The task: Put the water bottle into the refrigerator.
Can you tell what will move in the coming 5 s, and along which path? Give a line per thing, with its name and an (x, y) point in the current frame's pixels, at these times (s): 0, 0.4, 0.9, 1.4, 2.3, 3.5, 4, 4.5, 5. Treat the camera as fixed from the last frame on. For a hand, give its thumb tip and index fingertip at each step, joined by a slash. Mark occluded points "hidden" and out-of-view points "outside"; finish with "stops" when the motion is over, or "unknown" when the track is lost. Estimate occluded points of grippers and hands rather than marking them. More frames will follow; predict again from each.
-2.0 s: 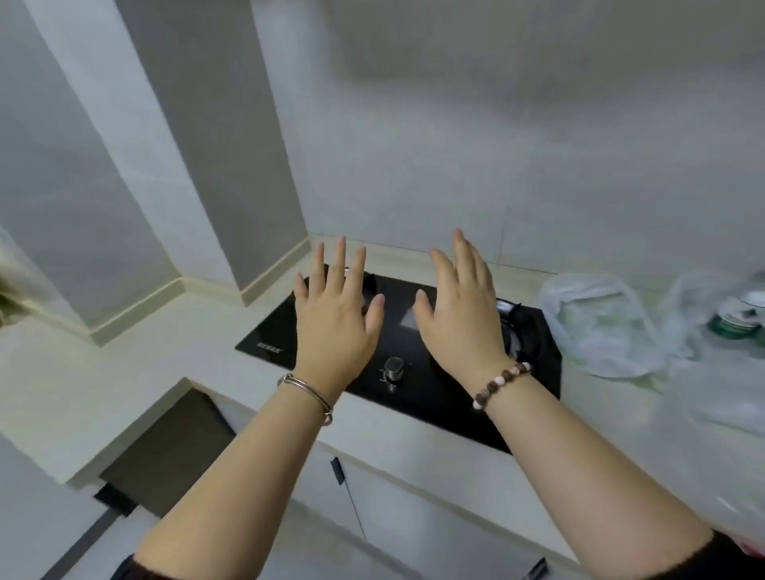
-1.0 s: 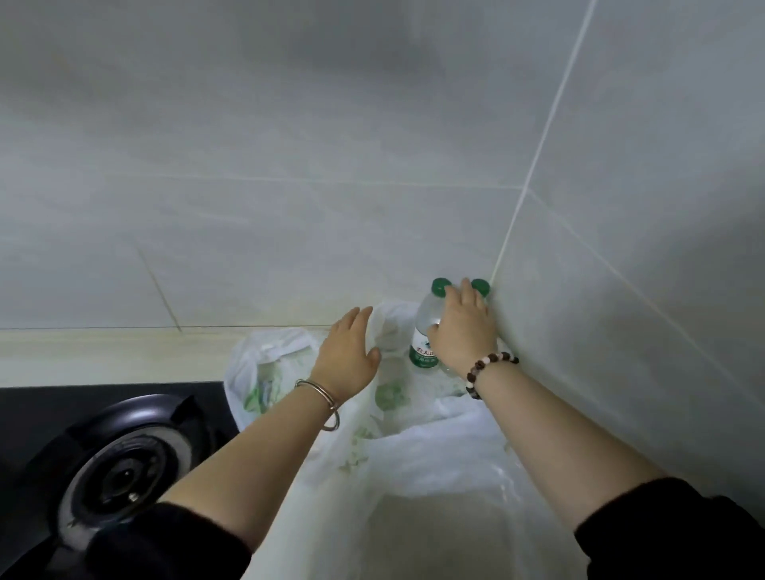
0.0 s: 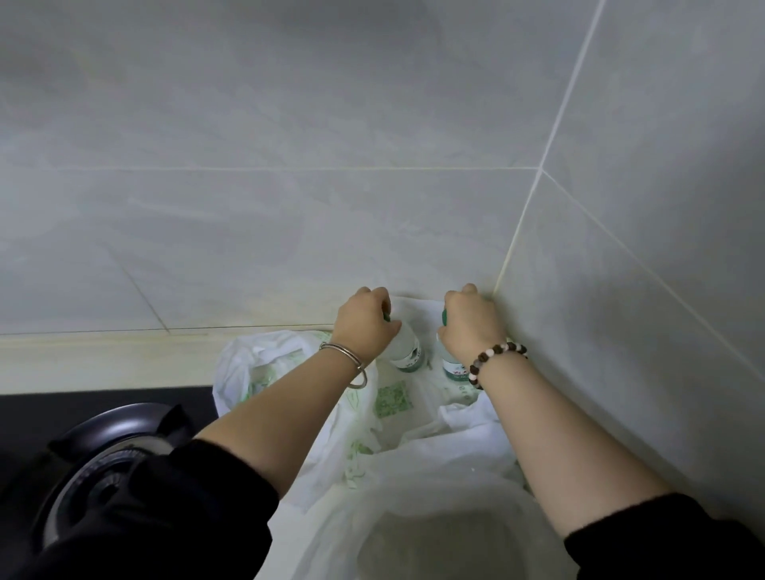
green-capped water bottle: (402, 343) (363, 328) outside hidden hidden hidden hidden hidden hidden
green-capped water bottle: (452, 352) (422, 338) (84, 491) hidden hidden hidden hidden hidden hidden
left hand: (394, 317)/(385, 314) (337, 295)/(337, 295) outside unknown
right hand: (453, 320)/(452, 316) (430, 308)/(425, 306) outside unknown

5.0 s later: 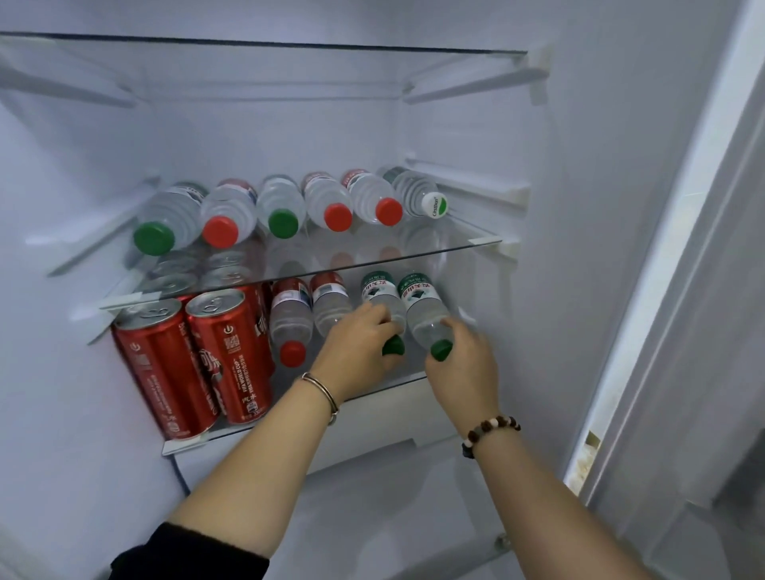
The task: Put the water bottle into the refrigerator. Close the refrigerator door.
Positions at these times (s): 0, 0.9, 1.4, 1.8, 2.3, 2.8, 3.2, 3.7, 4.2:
green-capped water bottle: (384, 306) (371, 300) (373, 299) (370, 296) (374, 303) stops
green-capped water bottle: (426, 312) (409, 296) stops
white refrigerator door: (711, 347) (711, 347) (711, 347) (711, 347) (711, 347) (711, 347) (711, 347) outside outside
left hand: (401, 354)/(399, 328) (389, 343)/(381, 308) (392, 345)/(381, 311) (393, 336)/(387, 315) (490, 331)/(487, 303) outside unknown
right hand: (438, 351)/(438, 319) (411, 316)/(418, 312) (414, 314)/(423, 310) (429, 322)/(440, 315) (532, 324)/(553, 266) outside unknown

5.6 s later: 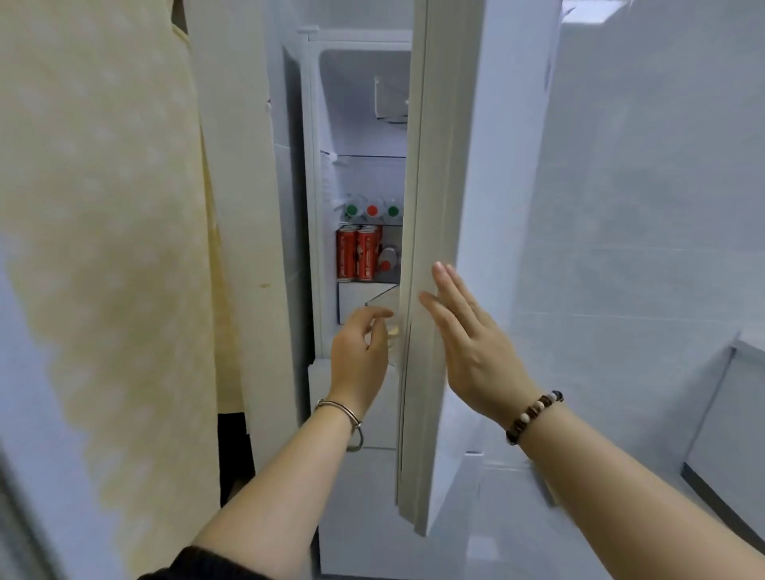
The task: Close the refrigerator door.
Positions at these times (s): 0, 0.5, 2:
white refrigerator door: (472, 215) (436, 200) (432, 211)
left hand: (378, 320)/(395, 312) (340, 298)/(327, 292) (305, 256)/(302, 254)
right hand: (456, 324)/(426, 287) (373, 311)/(373, 260) (358, 289)/(348, 240)

